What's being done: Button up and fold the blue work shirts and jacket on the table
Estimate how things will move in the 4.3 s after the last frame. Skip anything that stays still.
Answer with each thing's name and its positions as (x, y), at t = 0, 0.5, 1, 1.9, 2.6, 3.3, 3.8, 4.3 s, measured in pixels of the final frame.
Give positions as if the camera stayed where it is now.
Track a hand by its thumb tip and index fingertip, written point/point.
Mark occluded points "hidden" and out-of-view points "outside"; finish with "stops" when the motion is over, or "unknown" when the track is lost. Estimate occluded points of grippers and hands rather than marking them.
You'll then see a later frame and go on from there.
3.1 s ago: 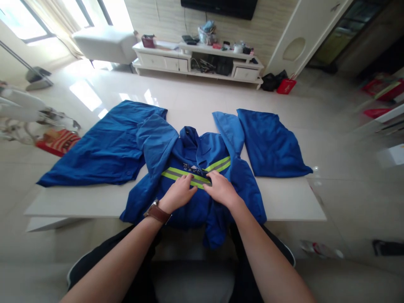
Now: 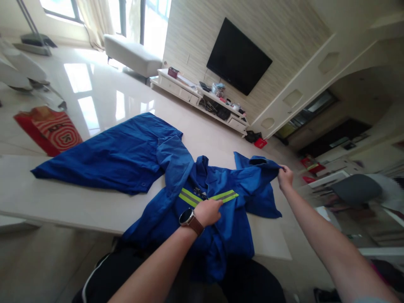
blue work jacket with yellow reflective stripes: (203, 210) (204, 216) (206, 215) (207, 218) (208, 220) (204, 221) (209, 222) (206, 220)
left hand: (219, 213)/(223, 207) (203, 195)/(203, 188) (175, 169)/(165, 164) (187, 187)/(187, 185) (186, 168)/(189, 168) (170, 181)/(173, 168) (164, 164)/(165, 165) (186, 232)/(193, 215)
right hand: (276, 167)/(272, 166) (275, 297)/(263, 273) outside/(259, 291) outside/(264, 294) outside/(262, 292) outside/(257, 288) stops

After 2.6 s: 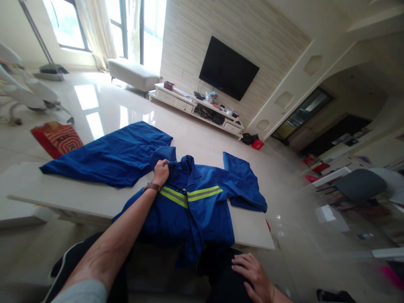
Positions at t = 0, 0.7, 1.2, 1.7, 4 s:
blue work jacket with yellow reflective stripes: (187, 209) (183, 209) (184, 208) (184, 208) (186, 200)
left hand: (166, 164)/(170, 164) (151, 174)/(155, 163) (143, 159)/(144, 159) (164, 217)/(173, 204) (127, 136)/(119, 137)
right hand: (243, 286)/(231, 268) (240, 282)/(228, 266) (241, 284)/(229, 268) (240, 284)/(229, 267) (240, 167)/(240, 168)

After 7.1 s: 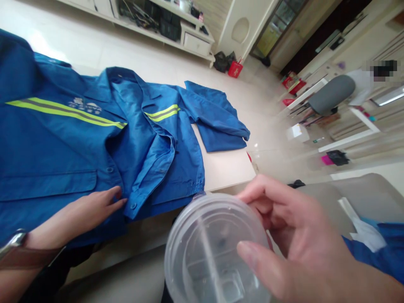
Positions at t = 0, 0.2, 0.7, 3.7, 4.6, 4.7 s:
clear plastic cup with lid and straw: (218, 248) (210, 255) (208, 246) (248, 188) (231, 209) (231, 208)
right hand: (225, 259)/(228, 224) (217, 272)/(217, 222) (216, 249)/(218, 221) (253, 185)/(255, 177) (234, 204)/(235, 202) (237, 203)/(238, 200)

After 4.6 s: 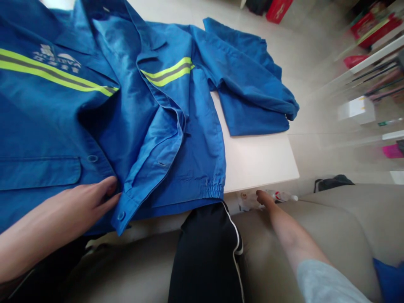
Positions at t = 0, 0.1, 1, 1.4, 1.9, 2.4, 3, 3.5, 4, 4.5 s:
blue work jacket with yellow reflective stripes: hidden (111, 114) (78, 136) (47, 127) (73, 126) (97, 122) (93, 116) (77, 115) (24, 108) (45, 113)
right hand: (255, 198)/(256, 196) (259, 198)/(260, 194) (110, 224)/(144, 224) (109, 175)/(121, 174) (122, 173)/(128, 161) (132, 188)/(135, 164) (141, 169)/(132, 156) (133, 145)/(145, 131) (94, 172)/(99, 166) (96, 168)/(107, 162)

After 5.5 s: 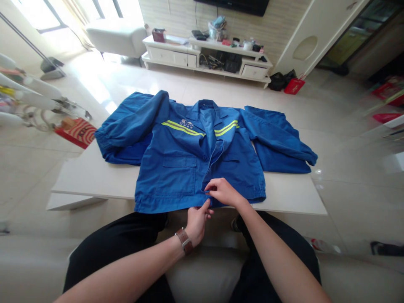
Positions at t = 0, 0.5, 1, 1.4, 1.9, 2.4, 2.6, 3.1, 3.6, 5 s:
blue work jacket with yellow reflective stripes: (203, 153) (204, 152) (203, 153) (204, 152) (204, 153) (204, 153) (204, 153) (203, 154) (203, 154) (212, 156)
left hand: (213, 198)/(210, 203) (213, 189)/(209, 193) (214, 191)/(209, 195) (214, 191)/(208, 199) (211, 191)/(208, 197) (211, 188)/(207, 197) (210, 187)/(207, 196) (209, 187)/(204, 198) (209, 189)/(203, 197) (209, 197)/(204, 201)
right hand: (208, 193)/(204, 193) (211, 186)/(208, 188) (209, 188)/(208, 190) (210, 188)/(209, 190) (212, 190)/(208, 191) (211, 189)/(210, 192) (211, 190)/(209, 192) (210, 189)/(209, 192) (210, 189)/(209, 192) (225, 207)/(220, 205)

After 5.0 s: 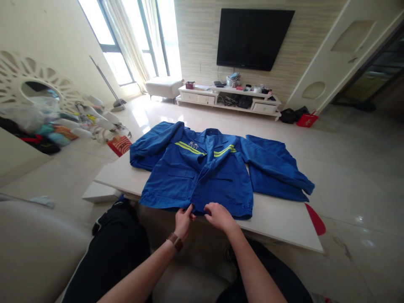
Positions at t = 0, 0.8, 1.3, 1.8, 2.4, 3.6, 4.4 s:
left hand: (194, 204)/(191, 209) (197, 201)/(193, 212) (197, 206)/(192, 211) (195, 206)/(193, 209) (193, 210)/(193, 214) (196, 190)/(200, 192) (195, 195)/(199, 194)
right hand: (207, 215)/(204, 213) (207, 215)/(203, 212) (206, 215)/(204, 214) (205, 216)/(202, 214) (206, 214)/(203, 213) (199, 187)/(200, 185) (202, 190)/(203, 192)

